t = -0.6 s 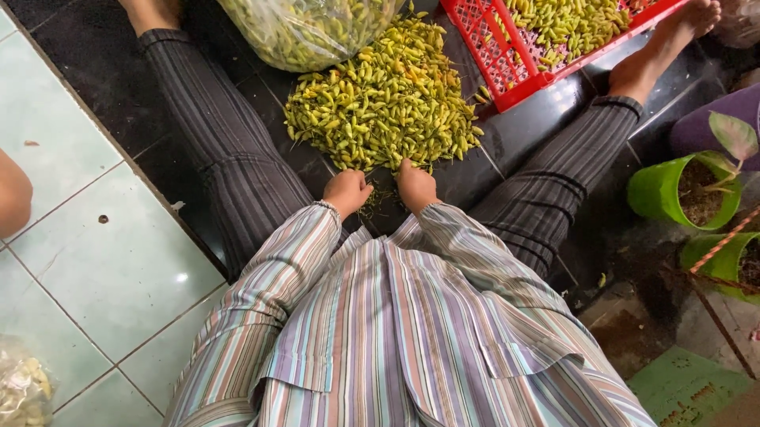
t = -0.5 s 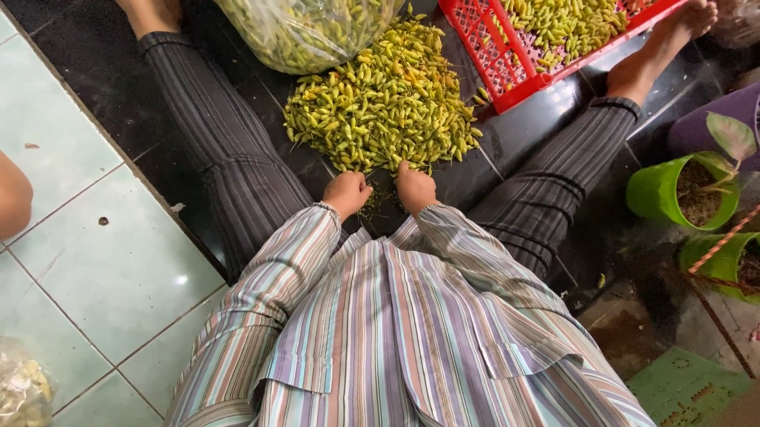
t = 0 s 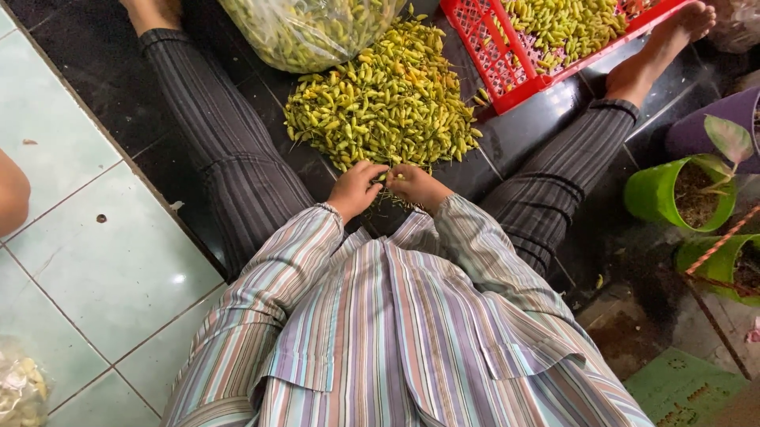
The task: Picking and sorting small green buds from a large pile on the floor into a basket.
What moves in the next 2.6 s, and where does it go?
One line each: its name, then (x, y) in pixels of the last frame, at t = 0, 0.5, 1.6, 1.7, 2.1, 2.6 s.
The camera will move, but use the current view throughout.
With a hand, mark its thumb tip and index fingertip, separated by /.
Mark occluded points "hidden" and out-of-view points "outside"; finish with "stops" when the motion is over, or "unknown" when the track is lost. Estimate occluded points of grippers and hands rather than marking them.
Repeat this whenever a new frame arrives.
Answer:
small green chili bud: (392, 177) (387, 176) (490, 106) (544, 49) hidden hidden
left hand: (377, 184)/(382, 171) (376, 174)/(379, 172) (365, 185)/(361, 192) (364, 186)/(361, 192) (363, 192)/(361, 198) (367, 189)/(362, 188)
right hand: (390, 184)/(389, 183) (385, 176)/(385, 187) (494, 104)/(482, 113) (600, 66)/(568, 54) (489, 109)/(482, 111) (425, 171)/(423, 168)

